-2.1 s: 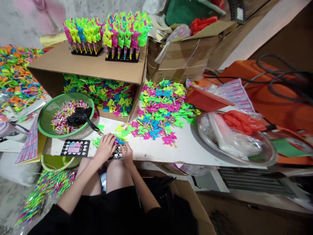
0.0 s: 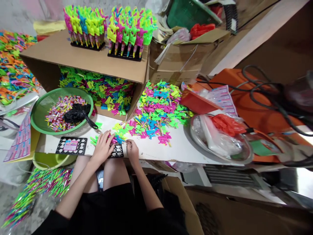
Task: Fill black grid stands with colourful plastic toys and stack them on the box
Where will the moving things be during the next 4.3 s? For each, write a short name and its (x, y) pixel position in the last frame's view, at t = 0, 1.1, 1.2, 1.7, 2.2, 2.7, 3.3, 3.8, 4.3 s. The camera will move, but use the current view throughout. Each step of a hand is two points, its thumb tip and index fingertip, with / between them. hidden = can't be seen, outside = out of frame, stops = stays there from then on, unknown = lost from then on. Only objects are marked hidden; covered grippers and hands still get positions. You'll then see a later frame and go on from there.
pink plastic toy: hidden (140, 144) (136, 142) (129, 142) (127, 141) (126, 140) (124, 139) (120, 140) (114, 140)
left hand: (114, 144)/(115, 134) (121, 142)/(120, 135) (122, 141)/(121, 135) (121, 139)/(120, 136) (121, 139)/(119, 136) (121, 141)/(119, 136) (120, 141)/(118, 137) (119, 142)/(117, 137) (111, 145)/(109, 136)
right hand: (129, 142)/(126, 140) (134, 146)/(135, 143) (130, 144)/(131, 143) (123, 143)/(123, 143) (121, 143)/(122, 142) (120, 142)/(121, 141) (120, 142)/(120, 143) (119, 144)/(119, 143) (118, 143)/(118, 141)

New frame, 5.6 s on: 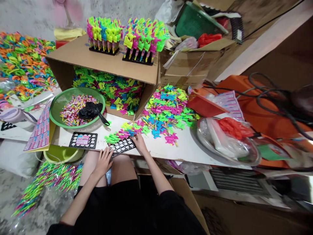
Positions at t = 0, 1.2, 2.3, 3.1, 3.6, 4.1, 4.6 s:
black grid stand: (120, 146) (114, 143) (123, 142) stops
yellow plastic toy: (126, 127) (133, 136) (120, 140) (113, 139) stops
green plastic toy: hidden hidden (148, 148) (148, 148) (148, 148) (147, 145) (140, 150)
left hand: (111, 160)/(113, 150) (108, 153)/(106, 148) (113, 151)/(109, 140) (109, 144)/(110, 140) (112, 143)/(111, 142) stops
right hand: (131, 136)/(131, 134) (138, 135)/(135, 132) (114, 143)/(113, 141) (109, 142)/(110, 143) (113, 143)/(111, 143) (148, 147)/(147, 143) (145, 145)/(140, 143)

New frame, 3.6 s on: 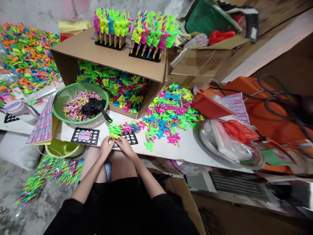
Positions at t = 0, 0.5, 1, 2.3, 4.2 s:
green plastic toy: (150, 146) (149, 144) (142, 148) (124, 136) hidden
right hand: (115, 140)/(113, 139) (150, 145)/(149, 141) (147, 143)/(141, 141) (119, 139)/(118, 139) unknown

